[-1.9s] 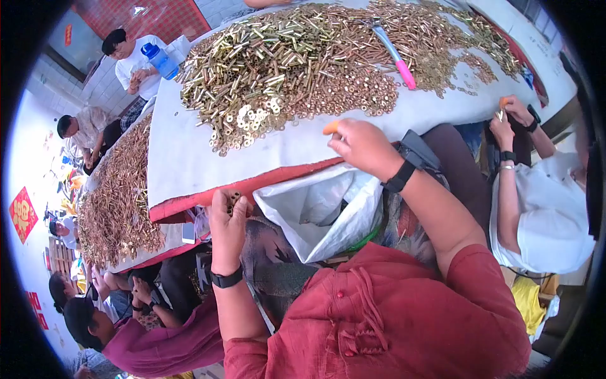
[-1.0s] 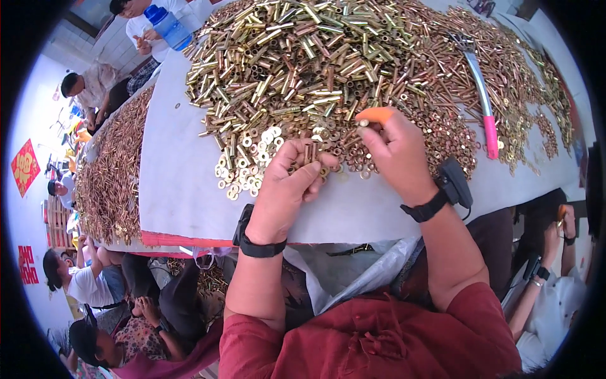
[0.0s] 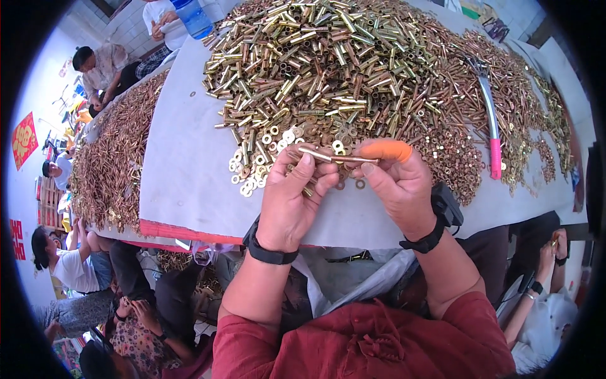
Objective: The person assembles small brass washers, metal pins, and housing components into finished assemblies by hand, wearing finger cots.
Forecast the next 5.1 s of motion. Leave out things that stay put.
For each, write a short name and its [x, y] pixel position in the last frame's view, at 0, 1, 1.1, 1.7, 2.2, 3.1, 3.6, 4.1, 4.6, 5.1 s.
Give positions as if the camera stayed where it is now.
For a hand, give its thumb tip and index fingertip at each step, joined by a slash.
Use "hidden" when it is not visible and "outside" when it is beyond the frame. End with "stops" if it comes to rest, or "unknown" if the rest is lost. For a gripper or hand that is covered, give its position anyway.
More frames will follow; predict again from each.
bunch of brass sleeves: [303, 185] [296, 182] [296, 182] [311, 197] [323, 189] [322, 188] [311, 184] [316, 184] [320, 185] hidden
brass bolt pin: [354, 159] [351, 161] [351, 162] [312, 158] [345, 179] [343, 183] [333, 173] [337, 177] [341, 179] [355, 178]
brass sleeve tube: [315, 154] [311, 155] [312, 156] [318, 175] [333, 184] [331, 184] [332, 183] [332, 183] [332, 182] hidden
brass washer: hidden hidden hidden [341, 185] [357, 171] [345, 181] hidden hidden hidden hidden
left hand: [303, 156]/[310, 148] [302, 158]/[306, 148] [304, 159]/[308, 148] [312, 162]/[318, 168] [338, 190]/[332, 186] [340, 190]/[338, 189] [333, 183]/[330, 182] [335, 184]/[331, 182] [338, 187]/[334, 184] [348, 186]/[343, 177]
right hand: [367, 165]/[364, 146] [361, 172]/[358, 156] [360, 172]/[356, 157] [346, 195]/[352, 180] [358, 173]/[360, 167] [354, 185]/[356, 172] [381, 164]/[376, 146] [362, 182]/[365, 177] [371, 187]/[370, 183] [369, 190]/[372, 180]

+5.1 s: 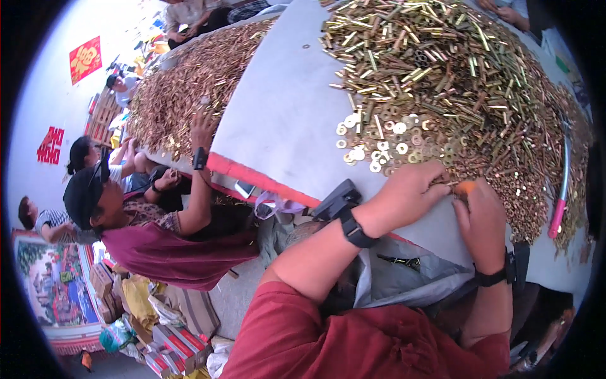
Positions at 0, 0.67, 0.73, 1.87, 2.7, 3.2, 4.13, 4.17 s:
bunch of brass sleeves: hidden hidden hidden [418, 186] [414, 170] [414, 170] [404, 156] [406, 160]
brass bolt pin: [451, 184] [450, 184] [451, 185] [437, 189] [438, 178] [439, 177] [431, 172] [434, 172]
small brass hex nut: hidden [456, 186] [457, 185] [442, 190] [444, 182] hidden hidden hidden
left hand: [444, 189]/[441, 179] [445, 192]/[439, 182] [445, 192]/[439, 182] [432, 196]/[430, 188] [431, 174]/[428, 172] [430, 176]/[428, 174] [422, 165]/[422, 165] [424, 167]/[423, 167]
right hand: [458, 200]/[464, 192] [462, 189]/[463, 179] [462, 188]/[464, 180] [444, 192]/[451, 184] [450, 185]/[444, 176] [455, 183]/[448, 174] [443, 192]/[439, 169] [443, 192]/[440, 168]

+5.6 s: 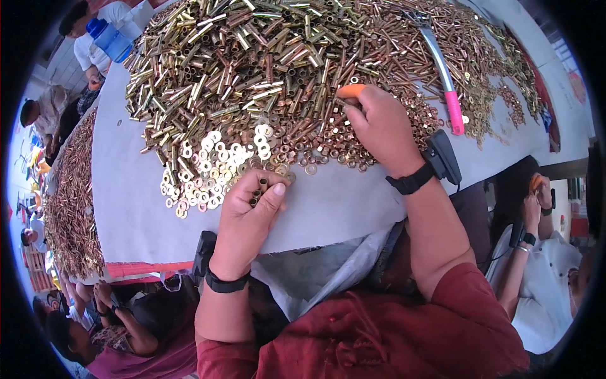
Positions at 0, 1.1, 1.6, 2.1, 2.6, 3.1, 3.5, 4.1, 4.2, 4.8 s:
bunch of brass sleeves: [259, 192] [224, 187] [236, 189] [245, 187] [233, 190] [239, 208] [237, 187] [253, 191] [253, 191] [242, 185]
brass bolt pin: hidden hidden hidden [295, 113] [268, 159] [221, 161] [258, 169] [272, 177] [272, 177] [264, 172]
brass sleeve tube: hidden [245, 174] [251, 172] [249, 175] [247, 178] [238, 181] [246, 175] [263, 180] [264, 180] [251, 175]
brass washer: hidden hidden hidden hidden hidden hidden [285, 158] [275, 174] [275, 174] hidden
left hand: [280, 186]/[285, 184] [245, 177]/[250, 167] [256, 179]/[259, 172] [266, 182]/[265, 172] [262, 180]/[255, 169] [236, 170]/[245, 170] [253, 178]/[257, 176] [270, 189]/[267, 181] [270, 189]/[266, 182] [261, 180]/[261, 178]
right hand: [348, 108]/[342, 94] [310, 146]/[306, 133] [326, 120]/[323, 102] [302, 119]/[300, 110] [277, 155]/[274, 148] [281, 178]/[289, 163] [298, 167]/[298, 158] [280, 168]/[271, 160] [278, 168]/[269, 162] [317, 168]/[314, 157]

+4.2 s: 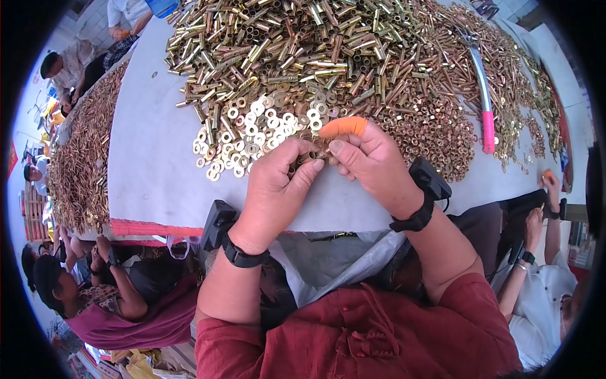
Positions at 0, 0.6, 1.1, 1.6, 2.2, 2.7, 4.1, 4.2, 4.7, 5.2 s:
bunch of brass sleeves: [298, 165] [288, 156] [293, 167] [294, 175] [281, 155] [307, 168] [271, 153] [272, 155] [282, 175] [292, 166]
brass bolt pin: [322, 153] [313, 147] [322, 159] [321, 154] [318, 148] [341, 229] hidden hidden hidden hidden
brass sleeve tube: [312, 155] [301, 147] hidden hidden [303, 143] [328, 213] hidden hidden hidden hidden
brass bolt pin: hidden hidden hidden hidden hidden hidden [337, 136] [340, 136] [274, 131] [320, 149]
brass sleeve tube: hidden hidden hidden hidden hidden hidden [286, 136] [293, 139] [290, 155] [307, 157]
brass washer: [327, 152] hidden hidden hidden hidden [339, 226] hidden hidden hidden hidden
small brass hex nut: hidden [356, 148] [333, 157] [331, 154] [328, 150] [344, 233] hidden hidden hidden hidden
left hand: [316, 165]/[313, 158] [310, 155]/[309, 153] [311, 161]/[307, 162] [317, 170]/[312, 171] [304, 148]/[306, 150] [328, 176]/[332, 167] [282, 137]/[289, 128] [284, 138]/[292, 129] [273, 130]/[285, 143] [317, 157]/[314, 159]
right hand: [332, 146]/[322, 138] [364, 154]/[363, 144] [338, 163]/[338, 150] [330, 168]/[337, 157] [336, 157]/[322, 149] [368, 128]/[363, 111] [348, 143]/[351, 121] [347, 144]/[352, 121] [343, 151]/[349, 141] [360, 163]/[363, 147]

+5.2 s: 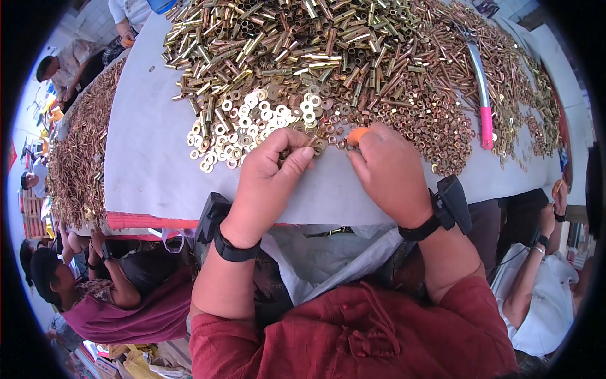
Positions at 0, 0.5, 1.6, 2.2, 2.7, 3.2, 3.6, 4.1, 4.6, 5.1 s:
bunch of brass sleeves: [284, 158] hidden [284, 157] [285, 156] [286, 155] [285, 153] [288, 148] [289, 161] [293, 141] [281, 157]
brass bolt pin: [312, 141] [325, 150] [315, 142] [320, 153] [318, 145] [315, 149] hidden hidden hidden hidden
brass sleeve tube: [299, 150] [311, 157] [303, 149] [304, 148] [304, 146] hidden hidden hidden hidden hidden
brass washer: [352, 146] [332, 145] [312, 146] hidden hidden hidden hidden hidden hidden hidden
small brass hex nut: hidden hidden [344, 149] [327, 150] [324, 144] hidden hidden hidden hidden hidden
left hand: [308, 149]/[306, 152] [319, 161]/[311, 157] [309, 153]/[306, 152] [317, 164]/[312, 157] [307, 150]/[304, 149] [307, 151]/[306, 149] [302, 160]/[304, 123] [295, 143]/[300, 125] [291, 139]/[301, 128] [313, 153]/[309, 136]
right hand: [353, 156]/[357, 140] [343, 151]/[340, 143] [348, 156]/[350, 141] [332, 154]/[332, 139] [333, 137]/[327, 143] [336, 142]/[325, 143] [375, 114]/[366, 94] [374, 107]/[373, 96] [391, 95]/[391, 84] [365, 113]/[361, 102]

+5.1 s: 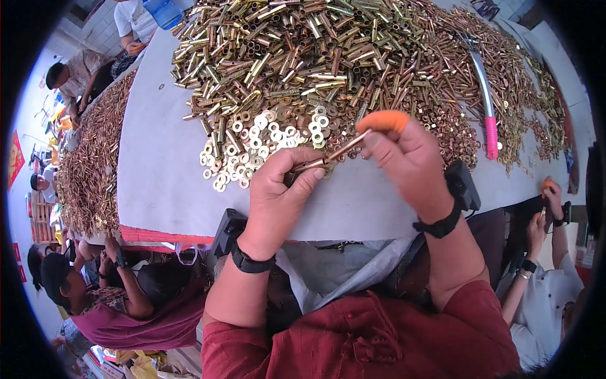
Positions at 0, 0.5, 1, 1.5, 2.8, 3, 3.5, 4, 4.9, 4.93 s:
bunch of brass sleeves: [291, 177] [280, 175] [279, 182] [296, 183] [292, 182] hidden hidden hidden hidden hidden
brass bolt pin: [348, 146] [323, 162] [266, 136] [325, 165] [322, 164] [326, 168] [326, 176] [322, 167] hidden hidden
brass sleeve tube: [309, 165] [293, 163] [283, 160] [313, 171] [308, 172] [315, 173] hidden hidden hidden hidden
brass washer: hidden hidden [325, 167] [334, 158] [318, 167] hidden hidden hidden hidden hidden
small brass hex nut: hidden hidden hidden hidden [349, 154] [333, 166] [330, 172] hidden hidden hidden
left hand: [321, 173]/[317, 156] [310, 167]/[304, 154] [281, 152]/[283, 155] [315, 174]/[314, 172] [315, 176]/[312, 172] [320, 180]/[316, 175] [322, 185]/[317, 177] [312, 172]/[308, 170] [336, 200]/[330, 194] [338, 189]/[331, 184]
right hand: [370, 134]/[366, 122] [338, 165]/[336, 156] [328, 179]/[333, 164] [339, 162]/[337, 150] [351, 161]/[350, 149] [342, 170]/[335, 155] [328, 173]/[338, 165] [333, 158]/[329, 160] [380, 130]/[379, 116] [387, 126]/[387, 110]

